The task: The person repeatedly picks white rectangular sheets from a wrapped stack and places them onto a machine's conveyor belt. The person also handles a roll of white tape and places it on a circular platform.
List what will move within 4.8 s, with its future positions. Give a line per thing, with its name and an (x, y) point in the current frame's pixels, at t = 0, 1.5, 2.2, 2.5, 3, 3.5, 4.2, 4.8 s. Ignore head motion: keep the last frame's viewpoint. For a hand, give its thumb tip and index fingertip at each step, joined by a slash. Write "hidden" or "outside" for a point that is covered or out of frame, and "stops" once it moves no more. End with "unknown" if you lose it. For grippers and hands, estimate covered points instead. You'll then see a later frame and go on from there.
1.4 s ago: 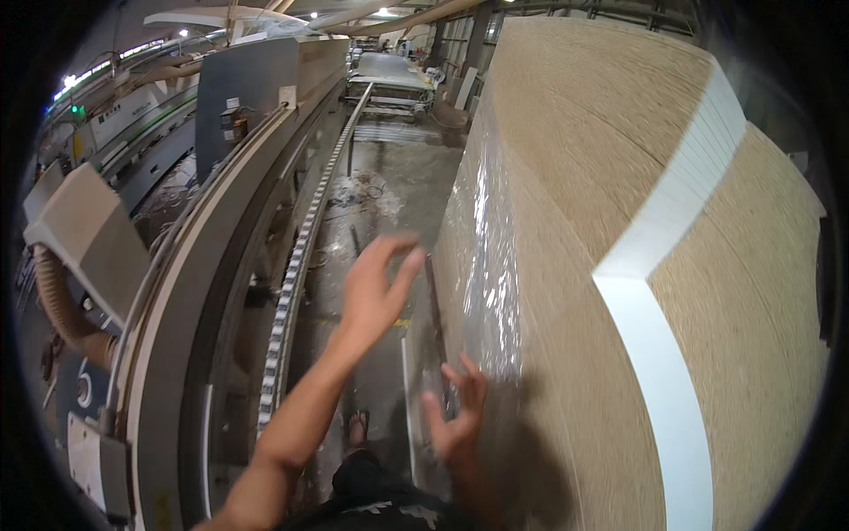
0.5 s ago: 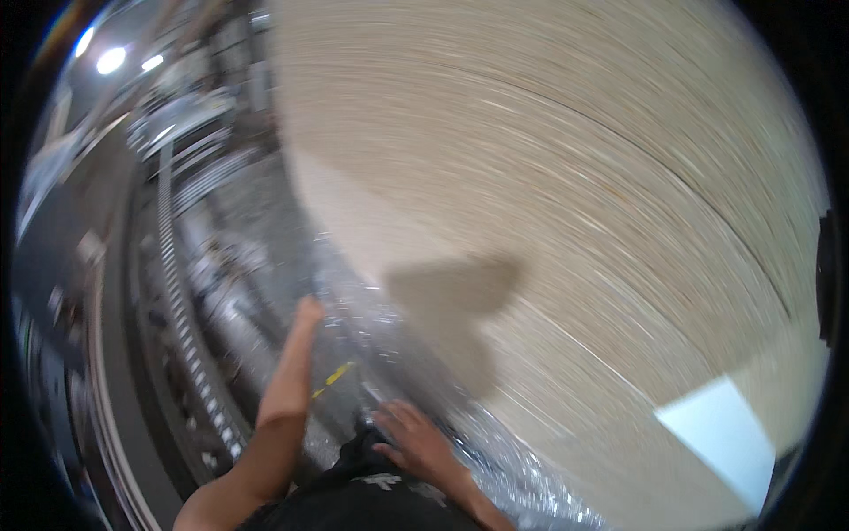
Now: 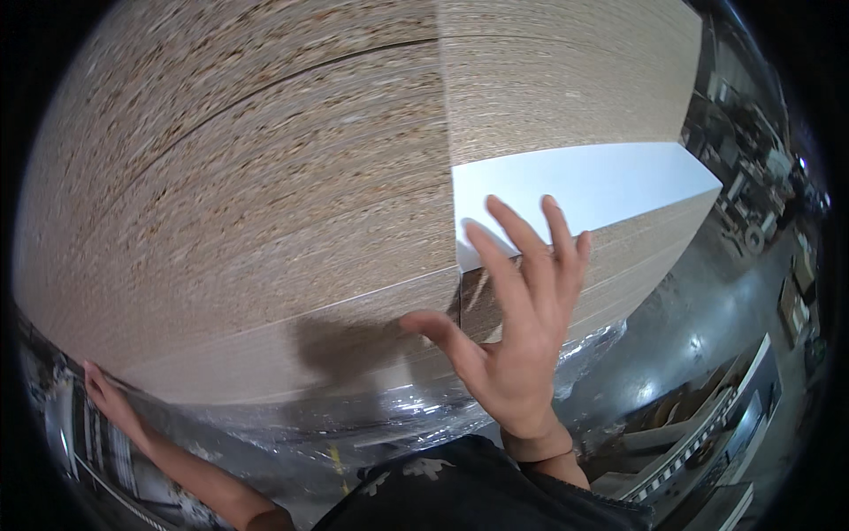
stack of white chipboard panels: (265, 173) (234, 140) (413, 77) (544, 99) (661, 118) (672, 116) (725, 89) (718, 107)
left hand: (91, 366)/(89, 363) (100, 369)/(85, 363) (115, 370)/(99, 361) (142, 371)/(115, 361) (239, 345)/(180, 336) (386, 280)/(295, 271) (776, 151)/(789, 122) (740, 60)/(744, 53)
right hand: (409, 318)/(473, 225) (413, 290)/(434, 237) (547, 267)/(578, 209) (634, 250)/(649, 203) (707, 206)/(718, 180) (702, 199)/(707, 169) (700, 202)/(703, 152) (703, 216)/(687, 176)

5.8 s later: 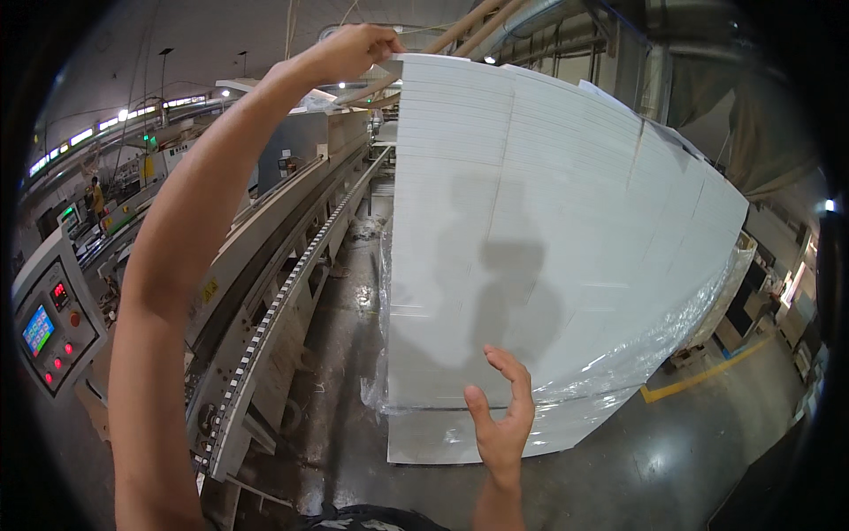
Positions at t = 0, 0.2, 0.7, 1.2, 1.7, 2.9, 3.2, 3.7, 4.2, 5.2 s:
white rectangular panel: (431, 57) (397, 63) (243, 46) (112, 356) (180, 503) (179, 437) (188, 427) (187, 387) (207, 359) hidden
left hand: (389, 58)/(398, 49) (381, 56)/(395, 49) (106, 94)/(114, 77) (84, 457)/(76, 439) outside outside outside unknown
right hand: (465, 387)/(491, 359) (436, 382)/(455, 348) (412, 29)/(358, 35) (153, 309)/(165, 295) (206, 479)/(207, 478) (203, 437)/(211, 391) (212, 412)/(221, 374) (191, 405)/(198, 433) (229, 378)/(231, 398) (459, 457)/(417, 448)

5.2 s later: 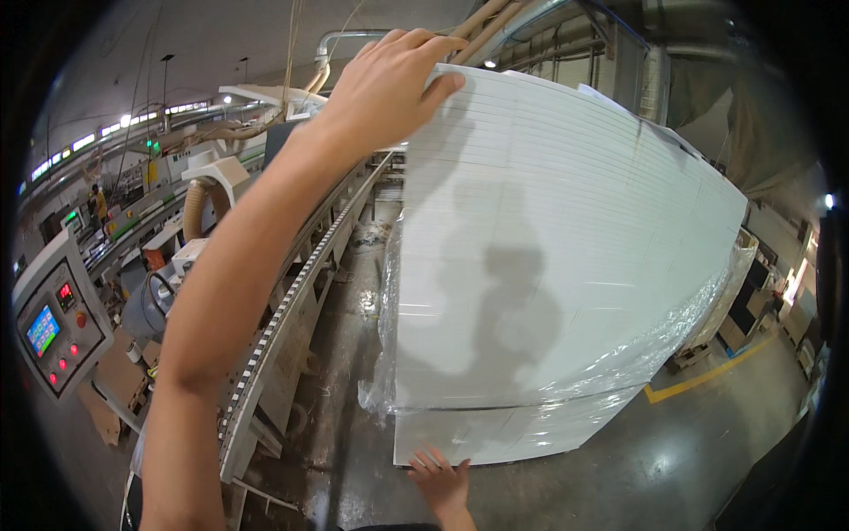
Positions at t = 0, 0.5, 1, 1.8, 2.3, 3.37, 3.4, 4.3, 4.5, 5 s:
white rectangular panel: (451, 69) (461, 73) (356, 62) hidden (114, 477) (145, 414) (146, 410) (131, 383) (147, 379) (163, 348)
left hand: (458, 77)/(456, 39) (490, 83)/(512, 77) (326, 56)/(334, 29) (125, 515)/(106, 498) outside outside/(176, 529) outside/(175, 526) (208, 446)/(189, 439) (193, 446)/(181, 439) (173, 390)/(164, 373)
right hand: (470, 456)/(428, 448) (524, 466)/(491, 459) (521, 327)/(473, 298) (169, 406)/(171, 387) (203, 493)/(206, 482) (205, 457)/(224, 432) (206, 455)/(225, 429) (204, 401)/(210, 422) (210, 385)/(212, 403) (304, 406)/(305, 412)

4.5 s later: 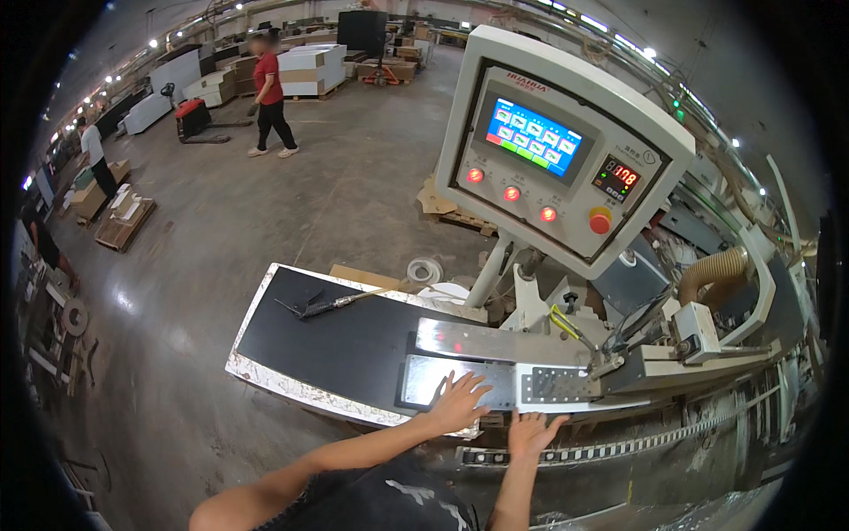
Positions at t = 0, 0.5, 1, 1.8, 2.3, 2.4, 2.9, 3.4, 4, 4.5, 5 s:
white rectangular panel: (577, 401) (631, 437) hidden hidden hidden hidden hidden hidden hidden hidden hidden
white rectangular panel: hidden hidden hidden hidden hidden hidden outside (419, 425) (438, 387) (461, 387) (512, 392)
left hand: (488, 410)/(491, 387) (577, 459)/(596, 439) unknown
right hand: (570, 417)/(543, 400) (558, 519)/(551, 515) outside outside unknown

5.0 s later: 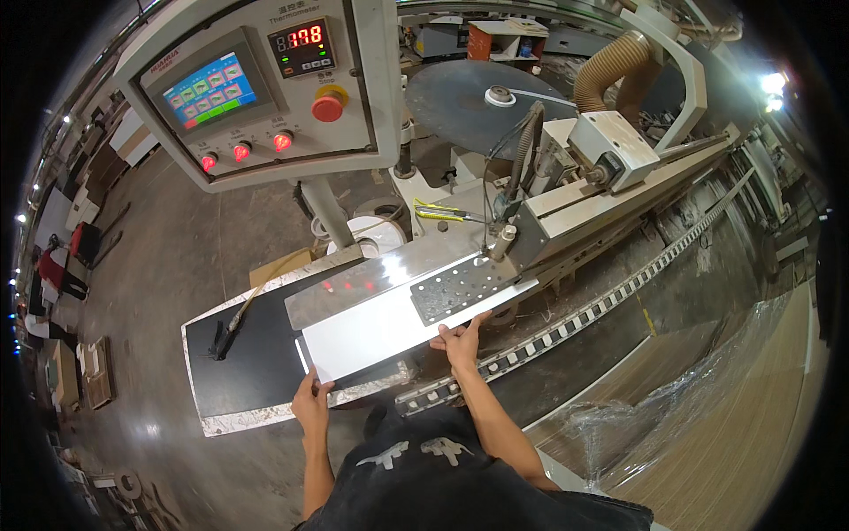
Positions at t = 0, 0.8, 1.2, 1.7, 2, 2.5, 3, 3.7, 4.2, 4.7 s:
white rectangular panel: (411, 319) (484, 296) (509, 412) hidden hidden hidden hidden hidden hidden hidden
left hand: (330, 384)/(313, 368) (427, 334)/(410, 318) (485, 505)/(500, 496) outside outside outside outside outside outside outside
right hand: (442, 328)/(488, 315) (589, 478)/(569, 464) outside outside outside outside outside outside outside outside

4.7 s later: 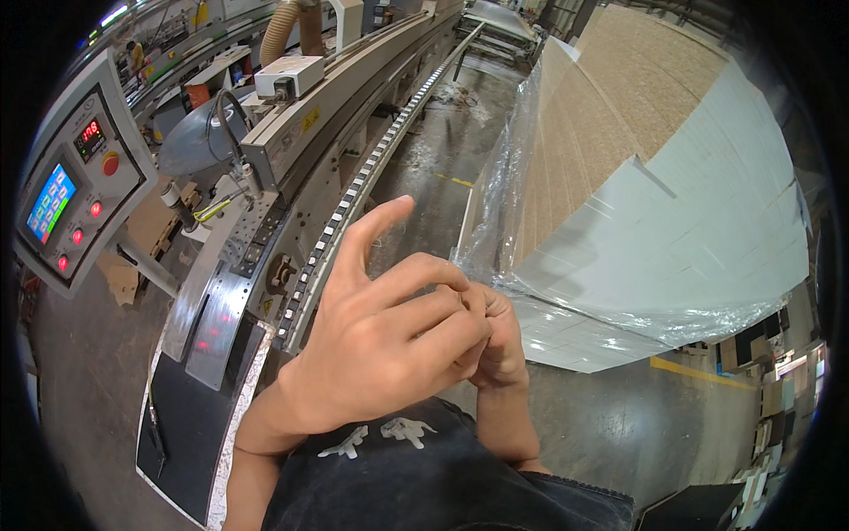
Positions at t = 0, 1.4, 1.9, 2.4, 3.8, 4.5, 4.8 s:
white rectangular panel: hidden hidden hidden (150, 137) (239, 333) (250, 294) (257, 275)
left hand: (460, 332)/(471, 327) (755, 107)/(754, 98) unknown
right hand: (504, 334)/(470, 328) (479, 383)/(468, 359) (753, 148)/(691, 73) unknown

